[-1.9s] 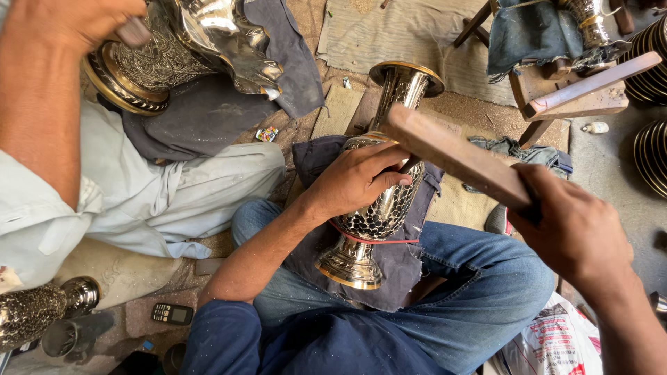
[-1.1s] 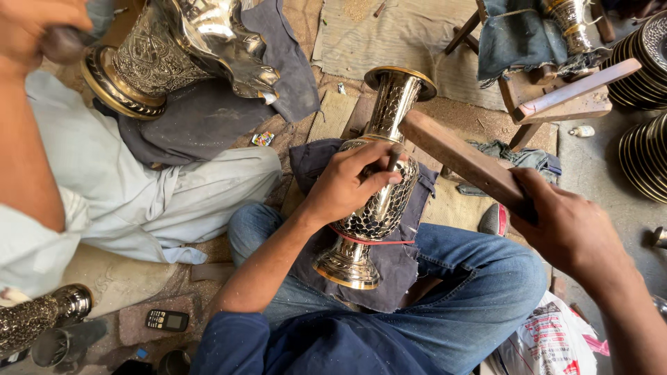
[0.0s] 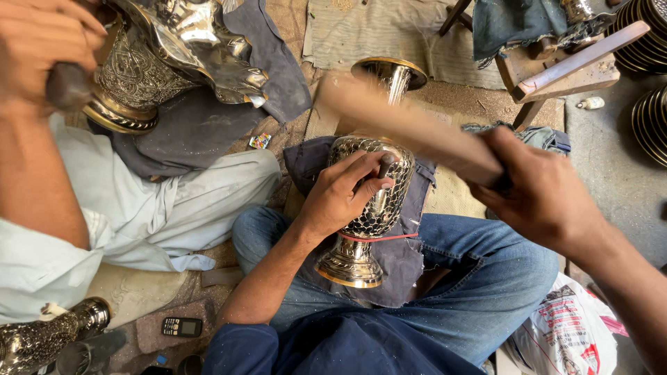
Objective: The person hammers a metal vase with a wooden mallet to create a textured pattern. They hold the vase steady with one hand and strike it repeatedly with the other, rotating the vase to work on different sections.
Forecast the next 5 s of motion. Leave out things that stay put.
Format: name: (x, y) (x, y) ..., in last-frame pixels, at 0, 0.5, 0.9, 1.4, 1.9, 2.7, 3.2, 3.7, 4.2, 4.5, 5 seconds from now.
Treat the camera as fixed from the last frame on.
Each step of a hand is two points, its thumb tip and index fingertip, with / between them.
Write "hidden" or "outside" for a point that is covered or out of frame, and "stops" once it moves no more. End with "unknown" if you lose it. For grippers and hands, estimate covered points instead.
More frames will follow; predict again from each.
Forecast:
flat wooden mallet stick: (432, 138) (442, 125) (437, 159) (436, 135) (511, 96) (456, 147) (441, 153) (455, 112) (473, 160) (522, 174) (469, 197)
small metal chisel: (384, 169) (388, 169) (383, 176) (392, 170) (392, 172) (375, 171) (377, 173) (388, 159) (395, 167) (367, 176) hidden
left hand: (389, 183)/(388, 157) (390, 185)/(389, 160) (392, 187)/(389, 161) (391, 190)/(395, 167) (395, 191)/(395, 164) (390, 180)/(386, 151) (392, 180)/(388, 152) (392, 177)/(388, 155) (393, 184)/(397, 155) (374, 185)/(375, 168) (320, 317)/(347, 306)
right hand: (472, 184)/(485, 158) (472, 185)/(486, 151) (470, 188)/(482, 154) (475, 178)/(493, 142) (481, 191)/(502, 162) (470, 175)/(476, 131) (472, 166)/(476, 141) (472, 163)/(487, 141) (515, 210)/(535, 186) (509, 232)/(530, 215) (467, 239)/(480, 225)

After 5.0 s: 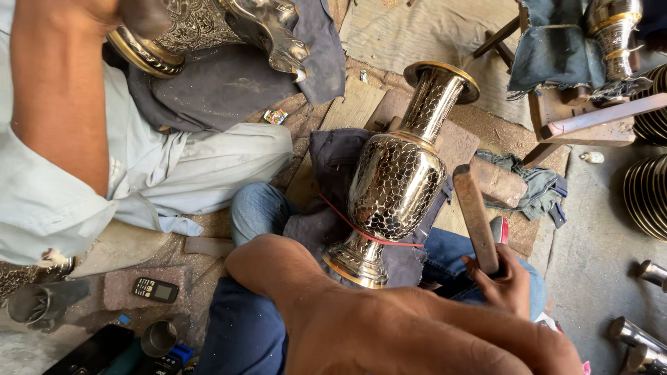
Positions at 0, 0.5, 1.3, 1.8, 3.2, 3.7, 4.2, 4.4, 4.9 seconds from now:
flat wooden mallet stick: (477, 222) (485, 221) (513, 211) (499, 161) (467, 137) (472, 152) (478, 159) (495, 176) (486, 181)
small metal chisel: hidden hidden (381, 157) (393, 164) (388, 169) (388, 173) stops
left hand: (426, 336)/(455, 328) (416, 327)/(452, 311) (386, 175)/(393, 147) (394, 185)/(408, 162) (389, 191)/(404, 170) stops
right hand: (467, 261)/(481, 251) (471, 261)/(486, 249) (471, 254)/(485, 238) (522, 218)/(546, 175) (492, 198)/(517, 169) (485, 188)/(497, 156) (499, 185)/(515, 168) (508, 199)/(517, 178) (506, 214)/(527, 182)

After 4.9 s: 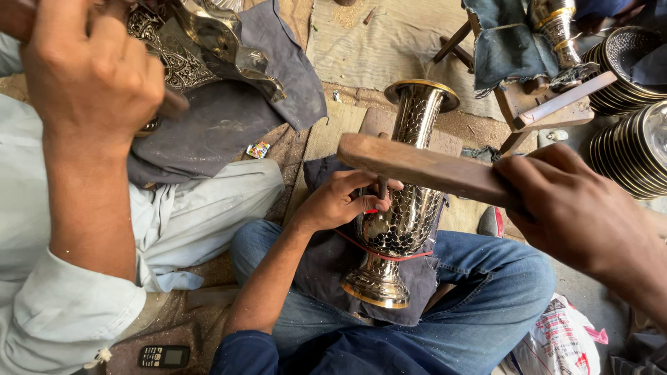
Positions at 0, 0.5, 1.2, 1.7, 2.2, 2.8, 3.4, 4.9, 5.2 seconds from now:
flat wooden mallet stick: (469, 179) (490, 184) (585, 196) (502, 239) (523, 225) (555, 208) (505, 88) (487, 181) (467, 175)
small metal chisel: (382, 190) (386, 192) (391, 195) (391, 198) (395, 204) (350, 177) (361, 181) (371, 195) (369, 191)
left hand: (386, 205)/(399, 184) (386, 205)/(400, 189) (388, 211)/(406, 193) (389, 213)/(404, 194) (386, 216)/(408, 197) (359, 182)/(364, 170) (373, 200)/(374, 174) (378, 209)/(383, 189) (376, 211)/(385, 187)
right hand: (494, 204)/(505, 173) (535, 230)/(531, 198) (539, 251)/(567, 216) (545, 275)/(554, 230) (544, 262)/(556, 227) (543, 257)/(577, 223) (480, 176)/(499, 132) (500, 195)/(507, 169) (512, 215)/(519, 187)

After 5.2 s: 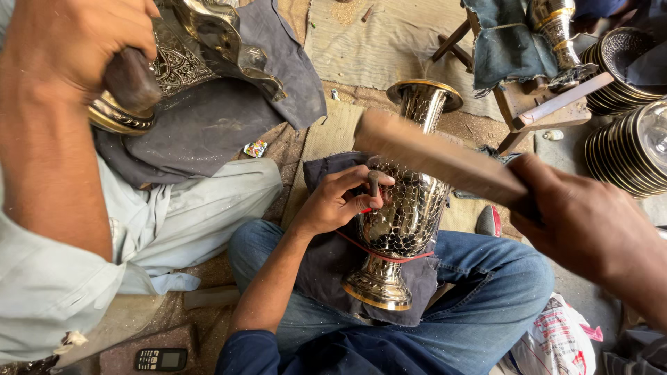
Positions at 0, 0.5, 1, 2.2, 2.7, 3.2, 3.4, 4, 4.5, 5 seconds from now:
flat wooden mallet stick: (469, 170) (517, 173) (493, 161) (489, 143) (452, 140) (476, 157) (482, 172) (489, 169) (493, 178) (496, 192)
small metal chisel: (373, 185) (353, 169) (382, 177) (384, 180) (384, 176) (386, 177) (387, 180) (390, 179) (388, 183) (383, 190)
left hand: (380, 205)/(389, 182) (363, 182)/(365, 167) (387, 197)/(398, 174) (387, 195)/(398, 176) (386, 191)/(397, 171) (386, 194)/(400, 175) (387, 193)/(403, 174) (387, 194)/(403, 177) stops
right hand: (514, 207)/(520, 181) (524, 231)/(543, 202) (507, 203)/(527, 163) (520, 196)/(534, 162) (479, 184)/(499, 156) (491, 171)/(509, 155) (494, 188)/(506, 173) (501, 184)/(518, 163) (506, 194)/(512, 172) (513, 207)/(524, 191)

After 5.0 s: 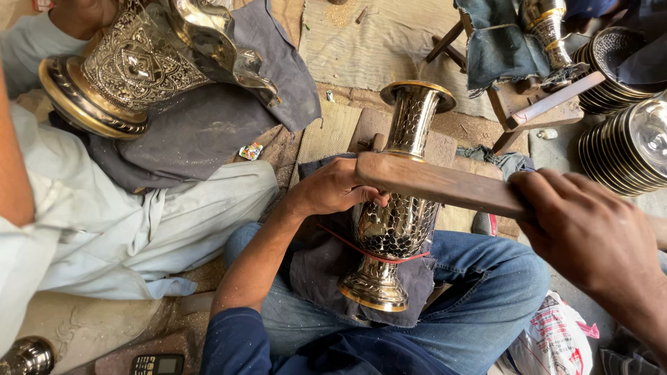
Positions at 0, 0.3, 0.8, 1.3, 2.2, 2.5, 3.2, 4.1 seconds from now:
flat wooden mallet stick: (495, 196) (502, 192) (540, 127) (567, 100) (479, 172) (485, 175) (496, 185) (572, 198)
small metal chisel: (381, 194) (383, 188) (378, 169) (385, 168) (385, 176) (383, 177) (389, 175) (394, 183)
left hand: (386, 201)/(403, 184) (387, 199)/(397, 183) (385, 190)/(393, 173) (387, 187)/(397, 168) (386, 189)/(396, 172) (385, 190)/(396, 171) (386, 191)/(401, 178) (391, 197)/(404, 181)
right hand: (512, 210)/(523, 194) (526, 212)/(540, 189) (514, 201)/(554, 178) (486, 180)/(516, 141) (507, 196)/(518, 169) (508, 201)/(515, 174) (536, 230)/(541, 198) (534, 228)/(566, 193)

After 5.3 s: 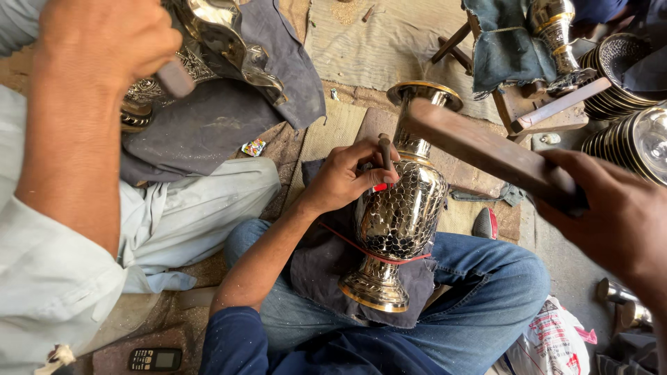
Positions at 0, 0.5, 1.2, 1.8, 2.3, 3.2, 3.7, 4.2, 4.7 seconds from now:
flat wooden mallet stick: (511, 162) (485, 71) (454, 103) (492, 143) (485, 165) (456, 108) (462, 102) (452, 124) (469, 163)
small metal chisel: (387, 156) (386, 157) (386, 157) (391, 163) (392, 170) (388, 168) (387, 166) (384, 164) (385, 172)
left hand: (394, 180)/(395, 161) (394, 180)/(397, 156) (392, 181)/(400, 155) (392, 185)/(405, 160) (392, 186)/(401, 162) (388, 185)/(400, 156) (388, 187)/(401, 164) stops
right hand: (534, 194)/(547, 150) (490, 157)/(516, 136) (489, 160)/(502, 137) (504, 154)/(521, 136) (500, 176)/(510, 152) (481, 172)/(493, 152) (481, 171)/(496, 148) (489, 171)/(503, 148) (492, 173)/(503, 151)

